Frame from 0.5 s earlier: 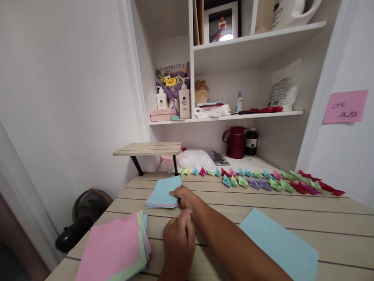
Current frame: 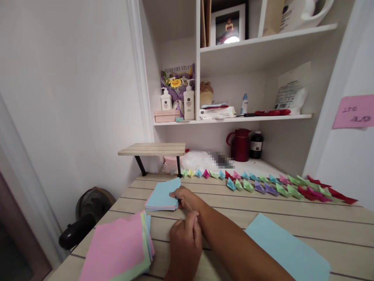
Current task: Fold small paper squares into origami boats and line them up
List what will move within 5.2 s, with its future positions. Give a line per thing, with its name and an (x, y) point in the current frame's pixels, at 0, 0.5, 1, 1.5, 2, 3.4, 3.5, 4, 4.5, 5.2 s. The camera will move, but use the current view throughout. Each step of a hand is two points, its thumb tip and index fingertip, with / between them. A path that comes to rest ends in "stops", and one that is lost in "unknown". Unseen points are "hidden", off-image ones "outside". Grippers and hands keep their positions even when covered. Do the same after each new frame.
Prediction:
light blue paper square: (286, 249) (286, 249) (286, 249) (281, 250) (277, 250) (160, 192) stops
green-topped stack of paper squares: (121, 252) (121, 252) (121, 252) (121, 252) (121, 252) (121, 252) (121, 252) (121, 252) (121, 252) (140, 257)
pink paper square: (115, 247) (115, 247) (115, 247) (115, 247) (115, 247) (115, 247) (115, 247) (115, 247) (115, 247) (138, 245)
left hand: (194, 222)/(199, 216) (189, 219)/(194, 212) (188, 218)/(193, 214) (200, 227)/(202, 225) (199, 229)/(201, 225) (195, 234)/(199, 236) (195, 233)/(200, 235) (198, 229)/(201, 234) (92, 252)/(87, 239) (127, 248)/(123, 230)
right hand: (166, 188)/(166, 189) (163, 190)/(163, 192) (174, 190)/(175, 193) (283, 222)/(276, 213) (291, 250)/(287, 232) (167, 185)/(169, 185) (169, 186)/(171, 185) (177, 182)/(179, 182) (157, 221)/(159, 222) (159, 240)/(160, 218)

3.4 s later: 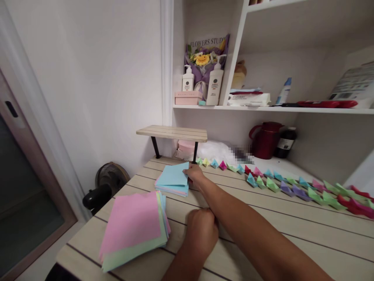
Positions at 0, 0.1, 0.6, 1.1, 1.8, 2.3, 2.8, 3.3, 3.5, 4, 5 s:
green-topped stack of paper squares: (137, 229) (137, 229) (137, 229) (137, 229) (156, 230) (186, 224) (184, 224) (183, 232) stops
pink paper square: (133, 222) (133, 222) (133, 222) (133, 222) (154, 219) (182, 214) (179, 213) (176, 221) (175, 220) (176, 229) (176, 225)
left hand: (210, 220)/(214, 222) (211, 220)/(214, 222) (214, 216)/(217, 221) (114, 219)/(109, 207) (144, 221)/(139, 204) (168, 211)/(167, 199) (210, 250)/(214, 246) outside outside outside outside
right hand: (182, 169)/(183, 169) (183, 170)/(184, 169) (192, 168)/(194, 167) (173, 201)/(173, 203) (175, 219)/(174, 198) (206, 220)/(202, 202) (200, 198)/(206, 201) (205, 189)/(207, 194) (186, 198)/(192, 200) (192, 201)/(189, 198) (196, 245)/(192, 243)

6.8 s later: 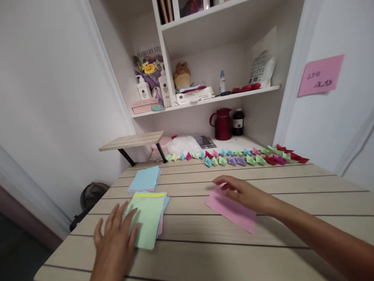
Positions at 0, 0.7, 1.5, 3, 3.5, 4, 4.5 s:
green-topped stack of paper squares: (145, 219) (149, 213) stops
pink paper square: (231, 208) (235, 201) (247, 217) (250, 230) (247, 224) (234, 207) (227, 199)
left hand: (130, 222)/(135, 211) (219, 210)/(223, 198) (229, 254)/(227, 221) (226, 225)/(231, 202) (240, 254)/(246, 221) (229, 217)/(232, 196) (216, 193)/(215, 192)
right hand: (225, 192)/(216, 186) (263, 222)/(249, 207) outside/(259, 235) (286, 252)/(265, 231) (293, 253)/(263, 212) (253, 217)/(234, 200) (233, 186)/(237, 190)

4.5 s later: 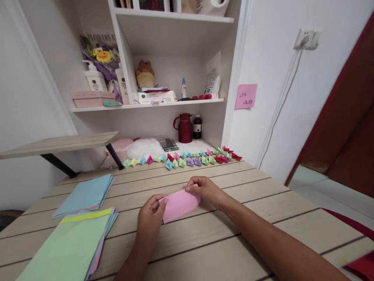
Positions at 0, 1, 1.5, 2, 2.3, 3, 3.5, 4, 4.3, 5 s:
pink paper square: (179, 205) (175, 202) (179, 193) (169, 198) (170, 198) (170, 192) (175, 191) (172, 190) (182, 196) (172, 198)
left hand: (169, 200)/(169, 199) (171, 200)/(168, 205) (161, 192)/(178, 199) (167, 196)/(167, 191) (172, 198)/(173, 195) (172, 198)/(170, 196) (170, 198)/(169, 200) (164, 202)/(166, 196) (170, 201)/(168, 196) (163, 195)/(167, 195)
right hand: (186, 190)/(189, 193) (185, 204)/(185, 194) (190, 194)/(185, 199) (182, 201)/(180, 202) (182, 197)/(186, 196) (179, 205)/(180, 189) (178, 210)/(173, 198) (184, 201)/(186, 168) (186, 198)/(184, 199) (181, 206)/(175, 209)

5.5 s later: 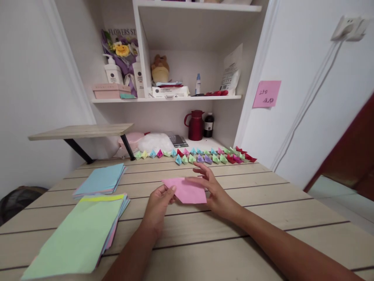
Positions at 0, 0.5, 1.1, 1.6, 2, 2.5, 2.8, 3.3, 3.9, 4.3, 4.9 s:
pink paper square: (186, 190) (183, 190) (189, 186) (188, 183) (193, 187) (198, 178) (200, 179) (200, 180) (200, 183) (202, 183) (204, 182)
left hand: (178, 187)/(179, 189) (181, 188)/(183, 189) (189, 194)/(187, 193) (186, 192)/(183, 195) (189, 196)/(186, 197) (180, 174)/(180, 179) (190, 174)/(196, 177) (194, 180)/(193, 182) (192, 180)/(188, 186) stops
right hand: (193, 199)/(187, 184) (194, 191)/(193, 186) (194, 186)/(199, 187) (192, 188)/(199, 185) (191, 198)/(191, 188) (197, 177)/(197, 179) (199, 179)/(200, 180) (197, 180)/(202, 184) (212, 169)/(205, 161) (211, 171)/(202, 173) (211, 170)/(205, 170)

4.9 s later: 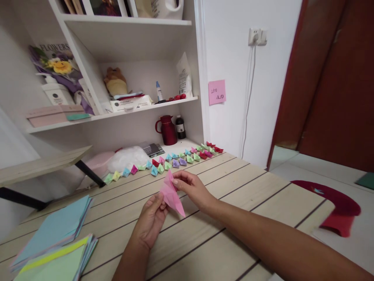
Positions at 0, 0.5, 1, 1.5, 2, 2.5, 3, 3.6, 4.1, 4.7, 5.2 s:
pink paper square: (172, 194) (173, 196) (173, 195) (173, 194) (179, 198) (180, 203) (175, 213) (174, 215) stops
left hand: (163, 194)/(162, 202) (166, 194)/(164, 201) (165, 194)/(163, 201) (165, 193)/(163, 201) (170, 196)/(169, 199) (173, 201)/(169, 192) (166, 207)/(162, 204) (164, 208)/(165, 205) (167, 221)/(173, 213) (155, 221)/(170, 217) (165, 225)/(174, 217)
right hand: (174, 181)/(170, 181) (174, 179)/(173, 186) (173, 183)/(171, 185) (174, 192)/(170, 183) (178, 198)/(173, 185) (178, 201)/(178, 197) (177, 205)/(171, 196) (177, 206)/(176, 203) (179, 213)/(172, 204) (192, 221)/(178, 216) (188, 222)/(176, 217)

